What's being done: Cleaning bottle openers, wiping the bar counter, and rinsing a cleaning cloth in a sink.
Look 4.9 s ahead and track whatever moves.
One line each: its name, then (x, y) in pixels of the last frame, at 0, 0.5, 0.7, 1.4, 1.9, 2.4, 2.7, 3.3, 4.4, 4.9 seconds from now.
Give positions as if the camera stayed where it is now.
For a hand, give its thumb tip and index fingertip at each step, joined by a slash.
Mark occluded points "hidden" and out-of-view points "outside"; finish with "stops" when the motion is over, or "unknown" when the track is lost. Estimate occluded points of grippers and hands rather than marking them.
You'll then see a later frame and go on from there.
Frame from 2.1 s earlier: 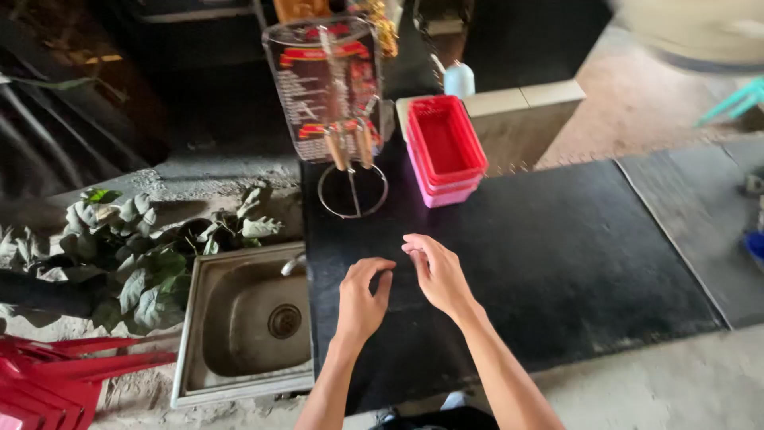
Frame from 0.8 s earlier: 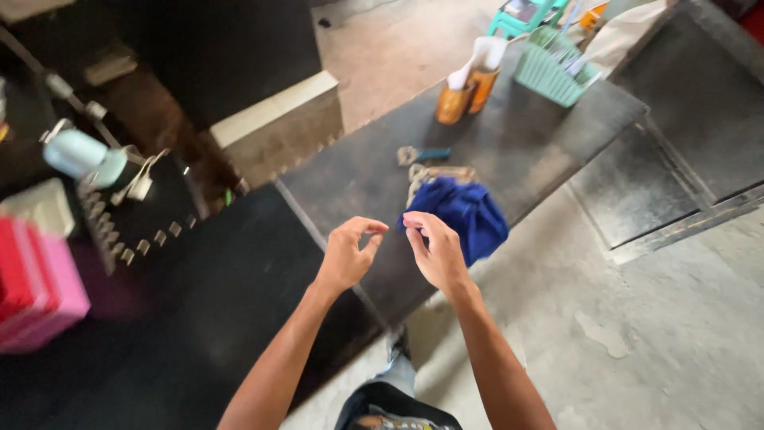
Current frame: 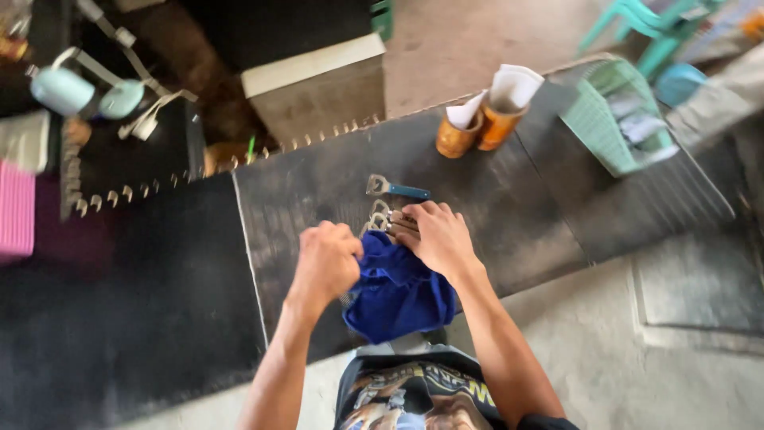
wooden-handled bottle opener: hidden (408, 222) (411, 219) (430, 213) (373, 240) outside outside outside outside outside
wooden-handled bottle opener: hidden hidden hidden (408, 217) (336, 244) (121, 417) outside outside outside outside
blue cleaning cloth: (398, 290) (402, 289) (397, 291) (391, 307) (391, 307) (391, 307) (391, 307) hidden hidden hidden
left hand: (349, 254)/(358, 258) (404, 264)/(405, 246) (398, 262)/(388, 262) (417, 247)/(410, 237) (349, 261)/(329, 239) (146, 417)/(130, 397) outside outside outside outside
right hand: (400, 238)/(408, 212) (398, 231)/(411, 210) (407, 235)/(410, 208) (411, 225)/(418, 205) (371, 226)/(366, 208) (221, 327)/(222, 296) (95, 400)/(98, 368) outside outside outside

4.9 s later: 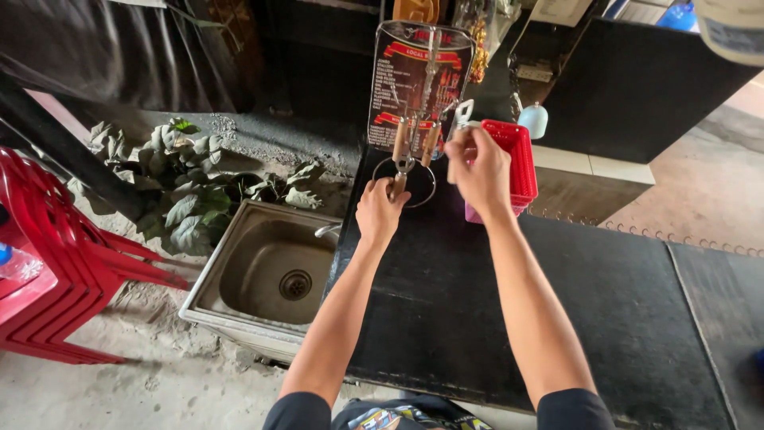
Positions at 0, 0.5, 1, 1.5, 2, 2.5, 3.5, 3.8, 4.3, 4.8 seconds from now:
wooden-handled bottle opener: (460, 129) (465, 116) (457, 114) (464, 76) (476, 95) (503, 34) (427, 109) (427, 109) (427, 109) hidden
wooden-handled bottle opener: (400, 180) (406, 178) (400, 180) (414, 100) (428, 106) (427, 112) (417, 119) (424, 122) stops
left hand: (406, 193)/(392, 186) (408, 199)/(394, 190) (400, 195)/(393, 187) (419, 127)/(404, 104) (429, 135)/(413, 127) (429, 151)/(413, 137) (430, 174)/(416, 161) (410, 203)/(403, 190) (426, 278)/(426, 266) (539, 350)/(539, 339)
right hand: (448, 142)/(456, 142) (465, 124)/(468, 125) (459, 129)/(461, 125) (451, 111)/(468, 91) (451, 123)/(463, 109) (477, 60)/(476, 60) (446, 104)/(429, 81) (469, 124)/(469, 111) (470, 265)/(471, 255) (579, 336)/(582, 326)

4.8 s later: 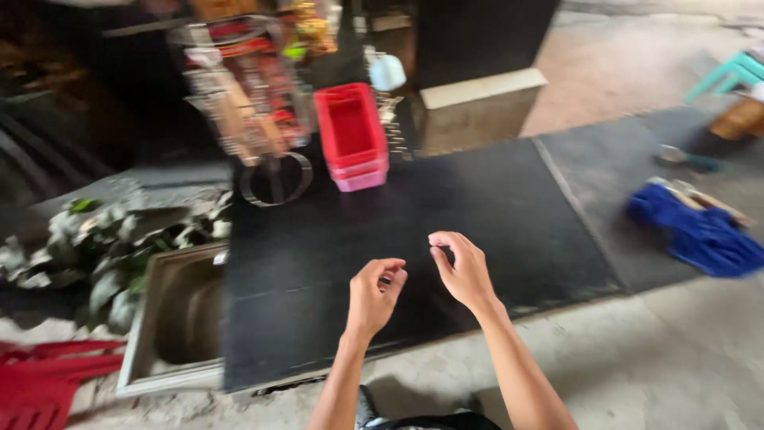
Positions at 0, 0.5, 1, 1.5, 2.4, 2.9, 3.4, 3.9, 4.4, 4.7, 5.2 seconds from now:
wooden-handled bottle opener: (678, 195) (678, 195) (675, 189) (672, 183) (628, 232) (506, 330) (352, 366) (227, 245) (134, 146) (117, 112) (158, 116)
wooden-handled bottle opener: (712, 203) (712, 203) (696, 200) (683, 198) (634, 208) (522, 275) (411, 276) (308, 197) (250, 103) (234, 91) (251, 105)
left hand: (404, 273)/(403, 263) (600, 265)/(598, 256) (714, 199)/(721, 197) (694, 207)/(677, 198) (618, 240)/(597, 235) (503, 330)/(478, 319) (357, 357)/(332, 344) (242, 250)/(217, 231) (156, 154)/(132, 131) (142, 116)/(125, 94) (173, 128)/(164, 106)
right hand: (435, 247)/(434, 237) (616, 260)/(619, 247) (732, 202)/(730, 196) (692, 202)/(691, 194) (645, 214)/(635, 199) (530, 283)/(518, 266) (418, 284)/(407, 268) (314, 207)/(307, 189) (250, 119)/(254, 108) (234, 96)/(237, 84) (260, 111)/(254, 101)

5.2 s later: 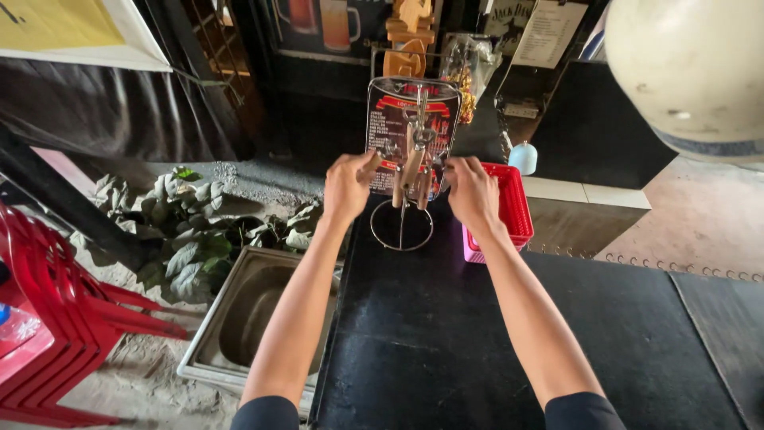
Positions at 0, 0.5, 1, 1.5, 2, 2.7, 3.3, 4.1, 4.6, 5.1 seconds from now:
wooden-handled bottle opener: (375, 162) (393, 171) stops
wooden-handled bottle opener: (446, 168) (432, 182) (432, 182) hidden hidden hidden hidden hidden hidden hidden
blue-handled bottle opener: outside outside outside outside outside outside (696, 353) (440, 226) (392, 204) (401, 207)
left hand: (370, 172)/(370, 152) (386, 216)/(383, 197) (433, 286)/(434, 275) (587, 389)/(588, 374) outside outside (747, 375)/(721, 354) (466, 239)/(452, 229) (396, 209)/(388, 201) (396, 225)/(397, 219)
right hand: (453, 175)/(449, 165) (445, 203)/(444, 189) (455, 282)/(446, 269) (604, 385)/(601, 373) outside outside (762, 374)/(753, 348) (474, 261)/(467, 250) (409, 236)/(402, 226) (423, 258)/(417, 251)

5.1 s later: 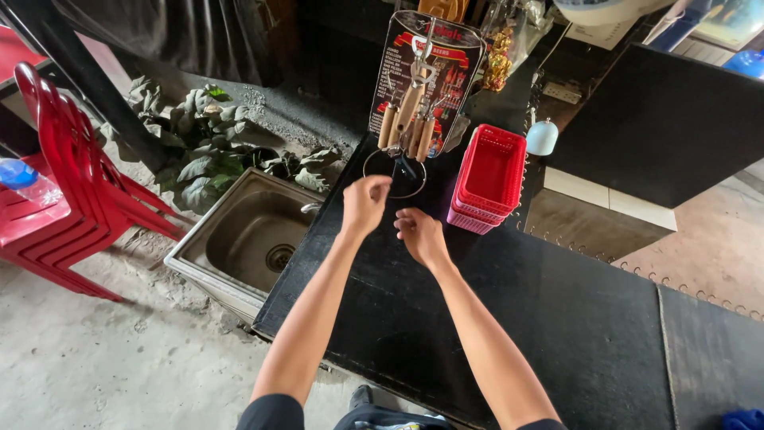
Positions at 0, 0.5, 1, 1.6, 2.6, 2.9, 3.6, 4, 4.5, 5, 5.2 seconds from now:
blue cleaning cloth: (743, 422) (743, 422) (743, 422) outside outside outside outside (721, 420) (676, 322) (747, 360) outside
left hand: (385, 182)/(387, 177) (448, 246)/(454, 238) (565, 329)/(568, 320) outside outside outside outside outside/(754, 376) (746, 324)/(714, 289) outside outside
right hand: (404, 222)/(401, 214) (458, 260)/(451, 249) (606, 346)/(604, 331) outside outside outside outside outside/(743, 390) (702, 336)/(697, 303) outside outside

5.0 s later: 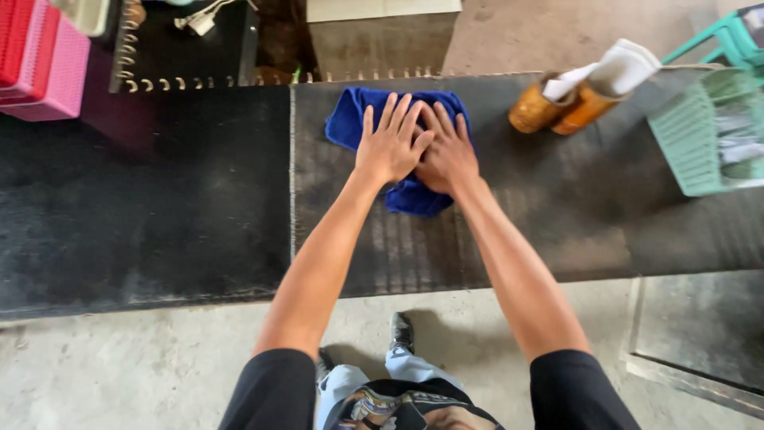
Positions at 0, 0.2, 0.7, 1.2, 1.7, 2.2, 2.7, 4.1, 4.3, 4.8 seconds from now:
blue cleaning cloth: (401, 143) (424, 177) (498, 311) (585, 308) (626, 230) (594, 171) (619, 288) (587, 347) (595, 360) (607, 409)
short bamboo napkin holder: (541, 104) (541, 104) (541, 104) (541, 104) (519, 103) (506, 167) (468, 210) (431, 252) (445, 245) (424, 260)
left hand: (430, 136)/(416, 102) (447, 168)/(429, 129) (505, 320)/(483, 265) (493, 245)/(494, 231) (552, 114)/(514, 70) (534, 187)/(513, 140) (475, 240)/(464, 192) (488, 287)/(420, 231) (481, 291)/(433, 231) (469, 285)/(407, 246)
right hand: (409, 156)/(408, 117) (427, 186)/(427, 140) (479, 305)/(475, 275) (592, 261)/(572, 250) (646, 209)/(588, 189) (551, 169)/(515, 151) (517, 242)/(514, 189) (494, 283)/(467, 236) (506, 301)/(485, 246) (505, 335)/(486, 265)

